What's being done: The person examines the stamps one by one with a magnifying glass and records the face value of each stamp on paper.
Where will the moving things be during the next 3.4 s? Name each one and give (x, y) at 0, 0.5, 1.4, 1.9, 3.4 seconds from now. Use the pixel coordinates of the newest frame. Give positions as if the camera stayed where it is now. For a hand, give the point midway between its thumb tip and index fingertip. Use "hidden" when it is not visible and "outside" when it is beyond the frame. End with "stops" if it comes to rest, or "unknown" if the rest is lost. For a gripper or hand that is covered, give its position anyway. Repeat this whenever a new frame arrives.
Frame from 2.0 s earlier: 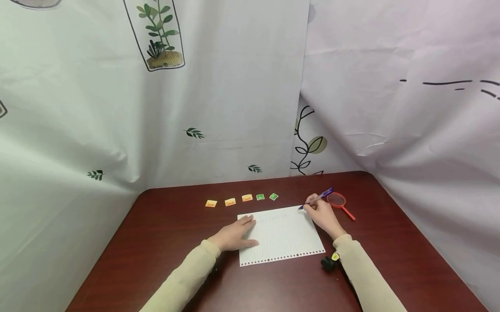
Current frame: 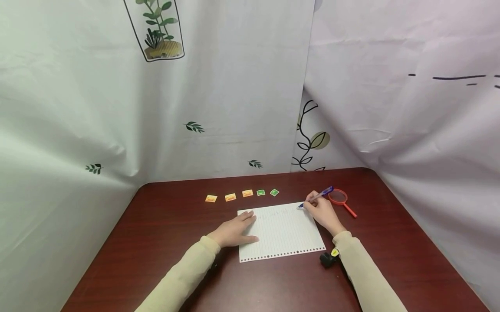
blue ballpoint pen: (316, 197) (318, 197) (318, 197) (317, 197) (329, 196)
right hand: (304, 205) (306, 204) (306, 205) (305, 205) (313, 198)

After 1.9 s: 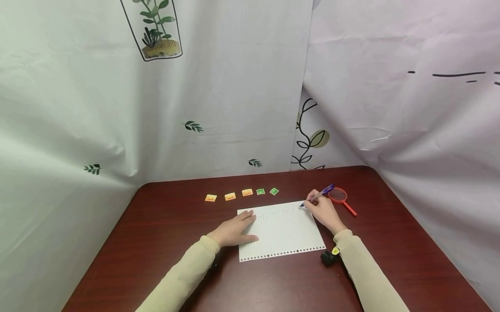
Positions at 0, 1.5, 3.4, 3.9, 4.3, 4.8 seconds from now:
blue ballpoint pen: (317, 196) (328, 195) (331, 222) stops
right hand: (305, 204) (312, 197) (325, 212) stops

